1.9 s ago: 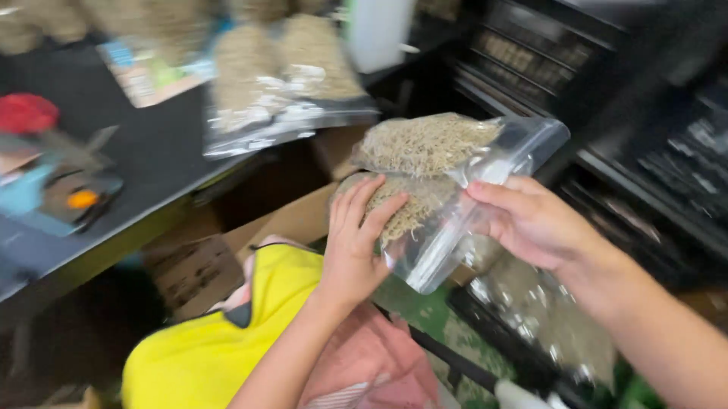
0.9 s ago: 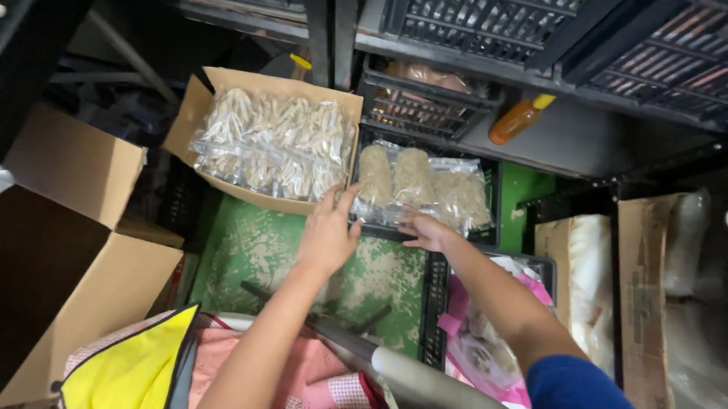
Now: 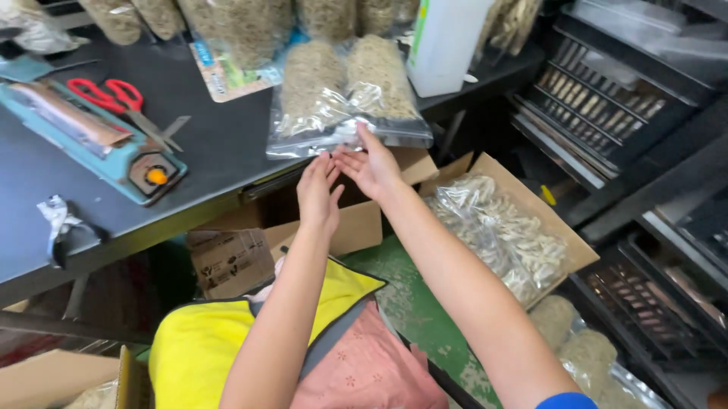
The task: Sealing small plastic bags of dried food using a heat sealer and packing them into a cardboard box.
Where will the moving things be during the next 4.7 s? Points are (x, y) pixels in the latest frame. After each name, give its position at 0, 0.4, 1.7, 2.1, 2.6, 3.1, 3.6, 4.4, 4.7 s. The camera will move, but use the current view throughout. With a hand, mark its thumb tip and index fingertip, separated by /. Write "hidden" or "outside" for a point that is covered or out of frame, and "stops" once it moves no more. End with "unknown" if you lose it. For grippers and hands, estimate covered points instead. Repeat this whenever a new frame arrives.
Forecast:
pair of clear bags of dried food: (345, 95) (368, 133) (620, 393) (599, 356) stops
left hand: (325, 152)/(323, 153) (359, 172)/(353, 177) (566, 379)/(568, 370) (557, 374)/(560, 365) (441, 265)/(442, 241) (155, 345)/(138, 325) outside outside (101, 379)/(124, 379)
right hand: (357, 123)/(351, 141) (388, 171)/(391, 159) outside (552, 384)/(554, 378) (446, 260)/(440, 266) (137, 347)/(132, 348) outside (153, 407)/(145, 378) (191, 404)/(161, 375)

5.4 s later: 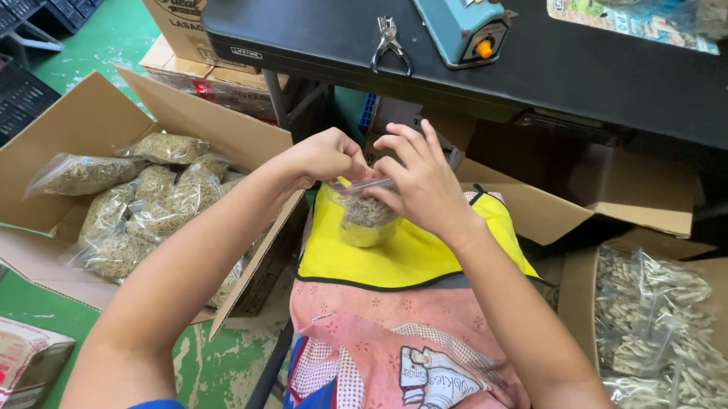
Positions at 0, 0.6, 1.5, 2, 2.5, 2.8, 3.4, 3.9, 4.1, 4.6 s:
clear zip bag of dried food: (366, 211) (366, 204) (478, 194) (433, 181) (437, 182) (418, 193) (373, 196) (370, 191) (367, 176) (371, 206)
yellow and grey cloth: (398, 250) (398, 250) (406, 248) (408, 243) (410, 243) (397, 232) (372, 235) (372, 235) (366, 237) (355, 261)
left hand: (362, 174)/(366, 174) (360, 149)/(365, 154) (444, 151)/(438, 159) (406, 141)/(405, 149) (407, 143)/(403, 151) (409, 142)/(407, 152) (372, 153)/(386, 147) (379, 152)/(382, 142) (352, 130)/(352, 120) (415, 158)/(416, 154)
right hand: (363, 191)/(380, 176) (374, 179)/(387, 172) (526, 294)/(526, 278) (541, 222)/(529, 203) (544, 230)/(545, 221) (443, 197)/(455, 174) (382, 150)/(393, 130) (391, 160)/(380, 135) (409, 174)/(404, 143) (356, 257)/(348, 246)

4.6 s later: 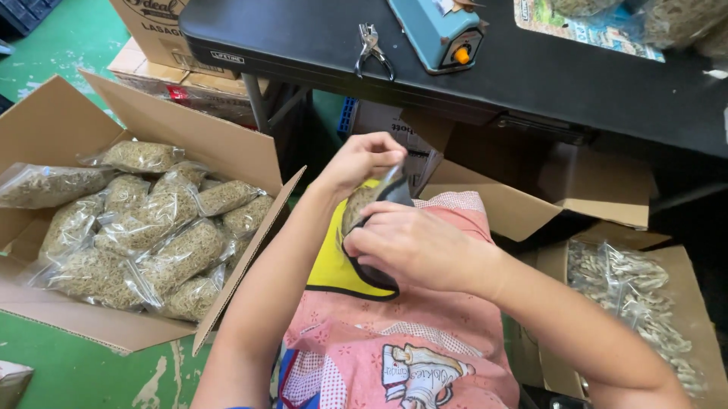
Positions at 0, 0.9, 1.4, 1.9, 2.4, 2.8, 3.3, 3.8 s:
clear zip bag of dried food: (364, 204) (355, 216) (357, 215) (356, 215) (354, 197) (364, 199) (377, 197) (382, 202)
yellow and grey cloth: (350, 259) (368, 228) (368, 229) (369, 234) (365, 252) (369, 252) (401, 249) (401, 249)
left hand: (402, 158)/(403, 154) (365, 167)/(371, 158) (364, 164)/(365, 162) (363, 166)/(363, 166) (321, 152)/(321, 153) (334, 157)/(334, 159) (350, 158)/(350, 164) (356, 166)/(356, 166)
right hand: (352, 255)/(343, 244) (371, 161)/(383, 139) (371, 161)/(378, 140) (364, 171)/(363, 137) (418, 188)/(396, 171) (433, 183)/(421, 159) (509, 204)/(510, 162) (459, 154)/(459, 119)

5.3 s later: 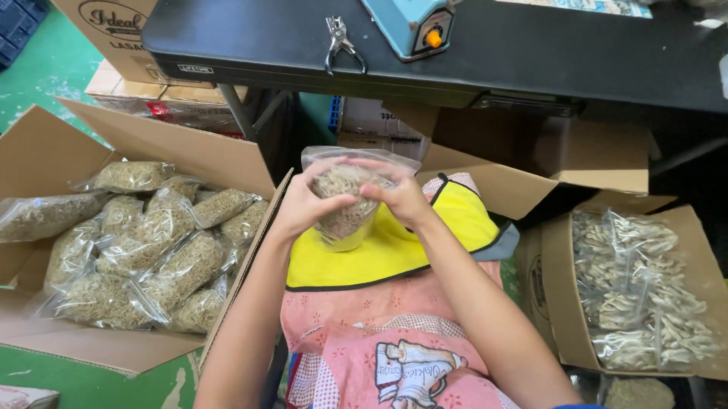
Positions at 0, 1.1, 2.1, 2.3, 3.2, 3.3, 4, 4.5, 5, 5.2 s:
clear zip bag of dried food: (347, 195) (329, 241) (328, 254) (329, 240) (334, 241) stops
left hand: (359, 206)/(347, 162) (357, 239)/(348, 208) (348, 288)/(336, 271) (292, 280)/(304, 257) (366, 262)/(353, 214) (367, 261)/(354, 214) stops
right hand: (349, 192)/(347, 159) (351, 215)/(345, 219) (274, 243)/(294, 248) (279, 254)/(294, 247) (382, 212)/(373, 207) (381, 215)/(373, 209) (360, 210)/(367, 208) (347, 203)/(356, 203) (336, 203)/(345, 201) (327, 202)/(335, 200)

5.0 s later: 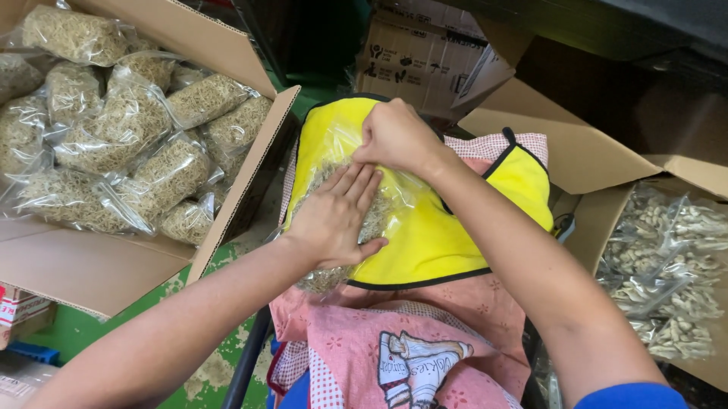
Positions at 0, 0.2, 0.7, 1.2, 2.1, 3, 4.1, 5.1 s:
clear zip bag of dried food: (344, 214) (346, 214) (345, 213) (396, 174) outside outside outside outside
left hand: (385, 245)/(377, 175) (387, 244)/(379, 171) (383, 238)/(377, 171) (260, 97)/(318, 92) outside outside outside outside
right hand: (356, 155)/(369, 151) (344, 149)/(354, 145) (352, 139)/(361, 133) (500, 96)/(491, 106) unknown

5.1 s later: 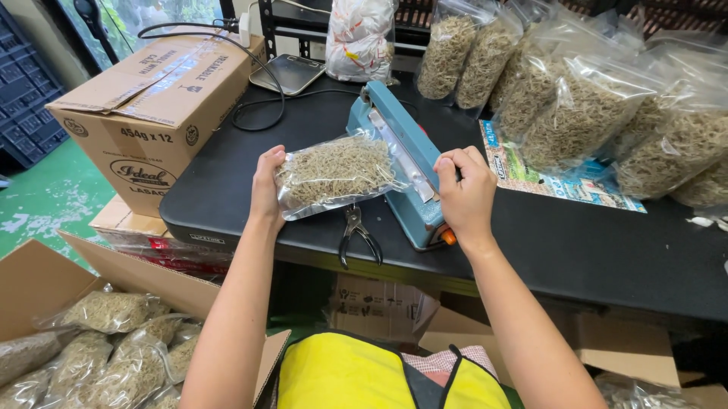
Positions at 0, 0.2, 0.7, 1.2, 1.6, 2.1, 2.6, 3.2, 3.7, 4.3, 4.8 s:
clear zip bag of dried food: (339, 173) (340, 173) (331, 203) (631, 324) (681, 292) (663, 308) stops
blue heat sealer: (400, 165) (401, 167) (419, 179) (420, 202) stops
left hand: (283, 153)/(283, 146) (283, 153)/(283, 147) (249, 202)/(249, 170) (497, 300)/(460, 264) (548, 352)/(528, 295) (317, 348)/(314, 366) outside outside (250, 394)/(255, 395) (321, 391)/(321, 384) (320, 349)/(319, 352)
right hand: (443, 160)/(437, 173) (444, 159)/(438, 172) (462, 154)/(496, 108) (539, 313)/(537, 280) (689, 329)/(655, 319) (323, 366)/(313, 348) outside outside outside/(260, 368) outside/(350, 365) (327, 383)/(343, 380)

